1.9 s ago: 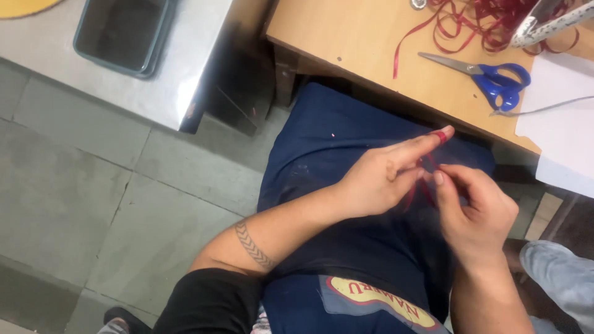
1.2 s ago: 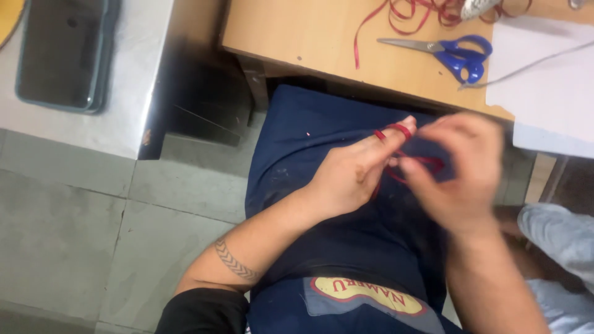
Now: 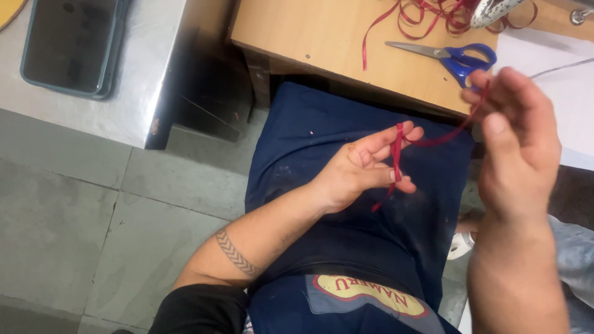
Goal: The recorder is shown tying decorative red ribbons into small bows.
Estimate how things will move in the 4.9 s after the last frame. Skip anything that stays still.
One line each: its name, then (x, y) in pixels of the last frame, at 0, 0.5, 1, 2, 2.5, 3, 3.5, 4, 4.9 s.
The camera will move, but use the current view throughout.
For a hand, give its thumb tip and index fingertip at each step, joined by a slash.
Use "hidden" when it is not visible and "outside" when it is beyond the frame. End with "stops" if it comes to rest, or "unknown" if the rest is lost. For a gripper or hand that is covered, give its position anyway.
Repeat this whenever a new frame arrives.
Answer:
red ribbon piece (small bow): (399, 147) (393, 149) (398, 155) (401, 157) (404, 155) (409, 158) (412, 155) (409, 153) (385, 146)
left hand: (395, 176)/(410, 124) (389, 172)/(403, 121) (388, 175)/(411, 132) (401, 181)/(416, 128) (401, 179)/(413, 120) (403, 181)/(419, 127) (402, 181)/(414, 126) (396, 183)/(411, 130) (369, 169)/(390, 124)
right hand: (491, 119)/(501, 81) (463, 143)/(467, 137) (477, 145)/(467, 138) (431, 193)/(406, 169) (410, 177)/(409, 160) (424, 163)/(415, 156) (427, 170)/(426, 156) (460, 104)/(469, 92) (419, 221)/(427, 219)

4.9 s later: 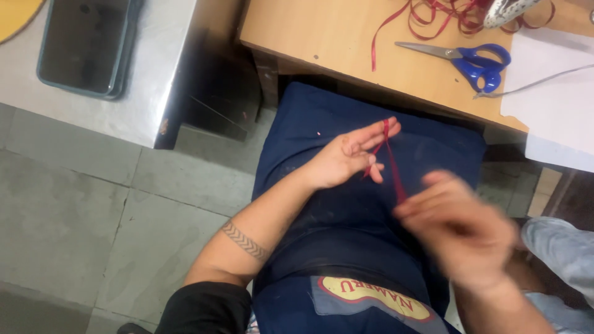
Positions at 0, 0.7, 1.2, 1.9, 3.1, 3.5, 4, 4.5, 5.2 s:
red ribbon piece (small bow): (387, 144) (398, 143) (400, 145) (399, 135) (395, 152) (396, 159) (369, 150) (352, 153) (368, 156)
left hand: (370, 167)/(392, 122) (385, 193)/(408, 136) (386, 185)/(409, 139) (402, 198)/(405, 141) (386, 155)/(393, 149) (385, 164)/(390, 160) (369, 159)/(366, 152) (342, 161)/(341, 148) (354, 142)/(375, 153)
right hand: (419, 218)/(428, 216) (403, 146)/(408, 139) (405, 141)/(410, 142) (404, 137)/(409, 136) (395, 167)/(382, 174) (408, 164)/(395, 173) (421, 166)/(410, 168) (433, 165)/(429, 160) (453, 158)/(447, 159)

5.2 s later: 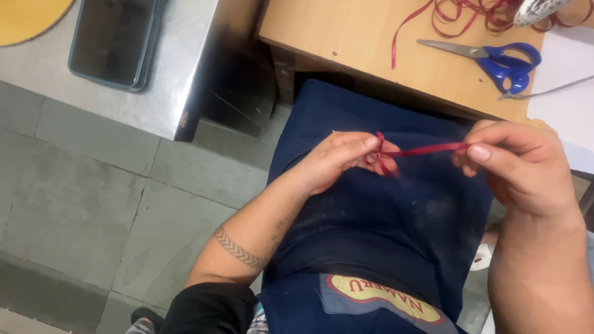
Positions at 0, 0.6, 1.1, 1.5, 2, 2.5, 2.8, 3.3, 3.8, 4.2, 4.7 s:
red ribbon piece (small bow): (385, 151) (411, 150) (379, 131) (413, 138) (426, 107) (394, 111) (401, 152) (414, 132) (412, 124) (402, 131) (357, 129)
blue-handled scissors: (486, 56) (486, 56) (486, 56) (486, 56) (486, 56) (486, 56) (486, 56) (486, 56) (486, 56) (486, 56) (471, 56)
left hand: (371, 137)/(393, 149) (400, 160)/(403, 152) (371, 140)/(371, 138) (398, 145)/(411, 134) (414, 112)/(419, 106) (379, 118)/(389, 106) (402, 166)/(409, 139) (401, 154)/(404, 150) (398, 144)/(408, 140) (391, 143)/(398, 142) (351, 128)/(357, 127)
right hand: (476, 154)/(469, 155) (427, 156)/(418, 109) (429, 153)/(418, 151) (429, 139)/(402, 121) (435, 144)/(422, 145) (433, 147)/(424, 147) (416, 157)/(418, 149) (424, 159)/(429, 141) (398, 155)/(397, 145) (398, 165)/(398, 157) (490, 87)/(492, 65)

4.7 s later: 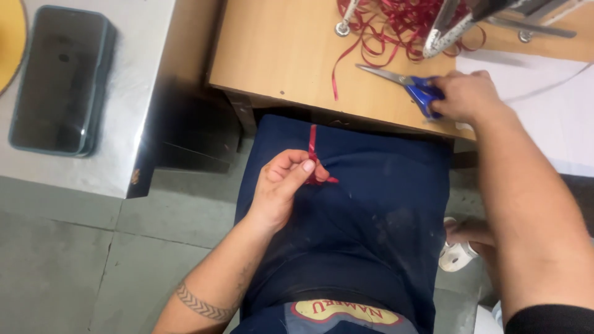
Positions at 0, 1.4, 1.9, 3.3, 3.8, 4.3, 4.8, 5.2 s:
red ribbon piece (small bow): (314, 162) (356, 166) (359, 163) (351, 156) (303, 65) (315, 29) stops
blue-handled scissors: (412, 85) (405, 177) (401, 175) (442, 144) (426, 139) (492, 127) (513, 93) (513, 93)
red ribbon strip: (334, 72) (334, 72) (334, 72) (334, 72) (334, 72) (334, 72) (367, 103) (371, 142)
left hand: (307, 163)/(313, 160) (333, 182)/(335, 178) (331, 186)/(337, 178) (335, 168)/(335, 165) (307, 29)/(308, 33) (352, 77)/(340, 61) (360, 113)/(357, 117) (355, 148)/(354, 143)
right hand: (436, 108)/(435, 87) (455, 210)/(436, 160) (450, 211)/(433, 158) (460, 179)/(456, 151) (447, 172)/(441, 150) (488, 155)/(508, 139) (386, 133)/(377, 128) (372, 151)/(361, 153)

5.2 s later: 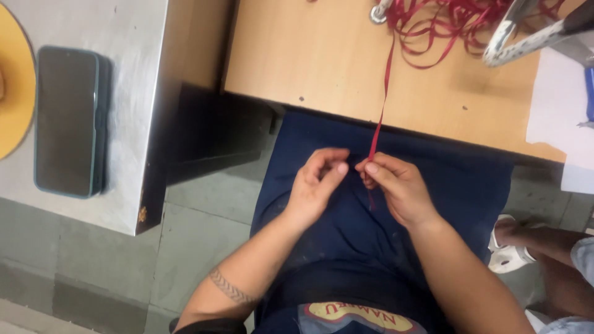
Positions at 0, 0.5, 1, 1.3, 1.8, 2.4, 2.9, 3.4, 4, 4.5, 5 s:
blue-handled scissors: (589, 93) (589, 93) (589, 93) (589, 93) (589, 93) (589, 93) (589, 93) (565, 86) (559, 158) (506, 136) (435, 109)
red ribbon strip: (373, 153) (351, 157) (347, 160) (354, 167) (371, 184) (357, 149) (348, 146) (306, 172) (293, 180) (293, 179) (276, 186)
left hand: (345, 170)/(348, 161) (351, 160)/(362, 149) (348, 164)/(355, 153) (353, 177)/(362, 156) (365, 202)/(387, 181) (353, 162)/(364, 133) (350, 154)/(345, 119) (305, 185)/(305, 152) (294, 191)/(294, 160) (292, 188)/(291, 155) (281, 197)/(280, 163)
right hand: (371, 166)/(361, 167) (379, 183)/(373, 180) (356, 177)/(357, 168) (381, 170)/(379, 159) (380, 154)/(368, 146) (373, 175)/(371, 168) (379, 169)/(378, 158) (581, 123)/outside outside (541, 179)/(542, 120) (502, 141)/(490, 87)

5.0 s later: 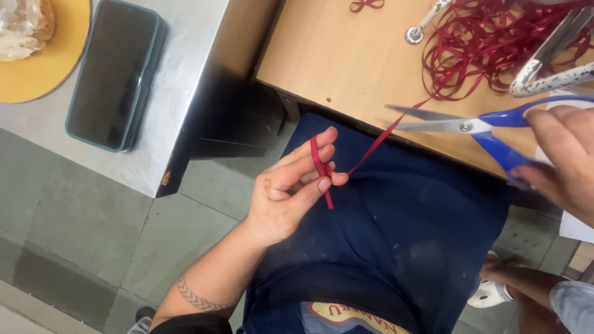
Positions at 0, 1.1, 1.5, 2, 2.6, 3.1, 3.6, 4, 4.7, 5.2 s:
blue-handled scissors: (476, 127) (522, 128) stops
red ribbon strip: (323, 170) (406, 144) (395, 145) (403, 153) (407, 161) (413, 168) (414, 172) (412, 171) (417, 164) (415, 157)
left hand: (322, 182)/(330, 148) (402, 155)/(419, 110) (395, 151)/(407, 108) (402, 154)/(415, 112) (407, 156)/(420, 116) (411, 165)/(425, 130) (415, 165)/(431, 130) (415, 180)/(425, 146) (419, 181)/(428, 147) (416, 174)/(428, 141)
right hand: (531, 167)/(533, 114) (427, 194)/(439, 147) (424, 187)/(425, 177) (434, 194)/(413, 191) (426, 197)/(433, 157) (430, 189)/(432, 179) (426, 196)/(421, 192) (446, 184)/(433, 191) (416, 184)/(425, 188) (413, 175)/(417, 177)

